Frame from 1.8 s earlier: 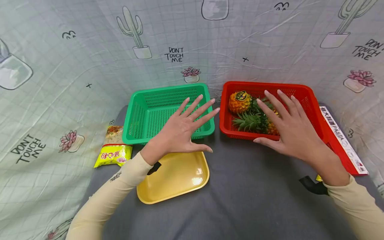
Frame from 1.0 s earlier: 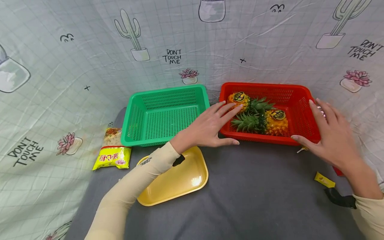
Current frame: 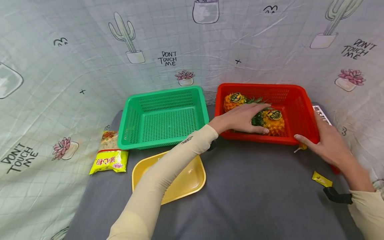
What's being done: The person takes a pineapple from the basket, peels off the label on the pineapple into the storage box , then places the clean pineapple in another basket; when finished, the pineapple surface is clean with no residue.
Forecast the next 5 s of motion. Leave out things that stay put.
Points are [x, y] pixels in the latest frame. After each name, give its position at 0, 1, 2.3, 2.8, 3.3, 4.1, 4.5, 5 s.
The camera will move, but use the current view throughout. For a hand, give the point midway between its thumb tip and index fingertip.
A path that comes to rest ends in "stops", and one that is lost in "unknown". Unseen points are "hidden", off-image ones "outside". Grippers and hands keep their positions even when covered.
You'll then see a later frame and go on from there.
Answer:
small pineapple: [268, 123] [270, 122] [270, 123] [269, 122] [273, 120] [263, 127] [259, 145] [264, 164]
round black and yellow label: [274, 115] [274, 115] [275, 118] [277, 115] [282, 111] [273, 119] [272, 137] [275, 157]
left hand: [269, 118] [272, 119] [271, 123] [271, 121] [276, 118] [266, 125] [264, 142] [267, 161]

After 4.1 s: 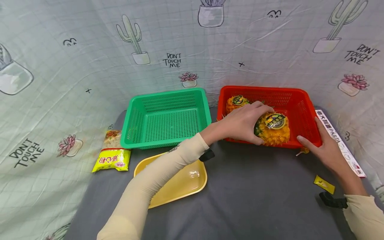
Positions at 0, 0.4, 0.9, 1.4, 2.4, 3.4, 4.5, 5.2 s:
small pineapple: [266, 129] [262, 145] [266, 165] [261, 170] [259, 169] stops
round black and yellow label: [275, 121] [274, 139] [277, 159] [271, 165] [267, 162] stops
left hand: [269, 127] [267, 143] [269, 162] [264, 169] [262, 168] [259, 167] [256, 166] [258, 162]
right hand: [308, 127] [308, 127] [308, 127] [309, 127] [308, 127] [283, 147] [265, 164] [263, 166]

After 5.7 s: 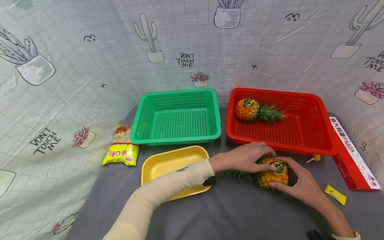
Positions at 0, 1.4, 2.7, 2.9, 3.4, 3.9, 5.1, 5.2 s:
round black and yellow label: [278, 167] [275, 167] [224, 153] [217, 154] [200, 158] [198, 167] [194, 169] [194, 170]
left hand: [274, 164] [274, 161] [222, 149] [215, 150] [199, 154] [196, 163] stops

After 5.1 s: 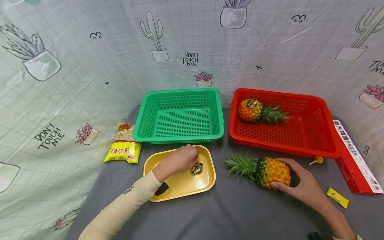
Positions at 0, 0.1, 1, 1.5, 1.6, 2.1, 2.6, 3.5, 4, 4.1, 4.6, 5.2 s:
left hand: [194, 161] [196, 161] [244, 165] [266, 168] [270, 170] [272, 174] stops
right hand: [274, 171] [274, 171] [274, 171] [274, 171] [274, 171] [275, 172] [276, 172] [295, 162] [318, 142] [323, 140] stops

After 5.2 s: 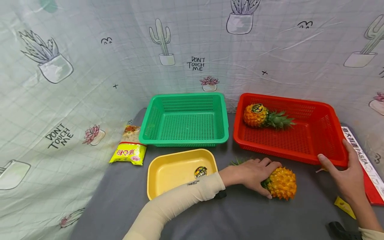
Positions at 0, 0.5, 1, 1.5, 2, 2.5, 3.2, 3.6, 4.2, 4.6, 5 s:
small pineapple: [274, 183] [273, 182] [275, 185] [275, 180] [267, 170] [251, 152] [231, 130] [211, 115] [198, 112] [196, 117] [196, 118]
left hand: [276, 182] [277, 183] [278, 185] [279, 181] [271, 171] [256, 152] [236, 131] [213, 117] [198, 112] [197, 117] [197, 119]

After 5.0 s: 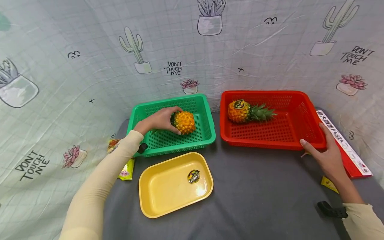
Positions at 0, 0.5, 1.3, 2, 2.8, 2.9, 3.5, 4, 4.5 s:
left hand: [181, 123] [177, 118] [175, 114] [207, 107] [242, 106] [245, 105] [248, 103] [248, 104] [248, 108]

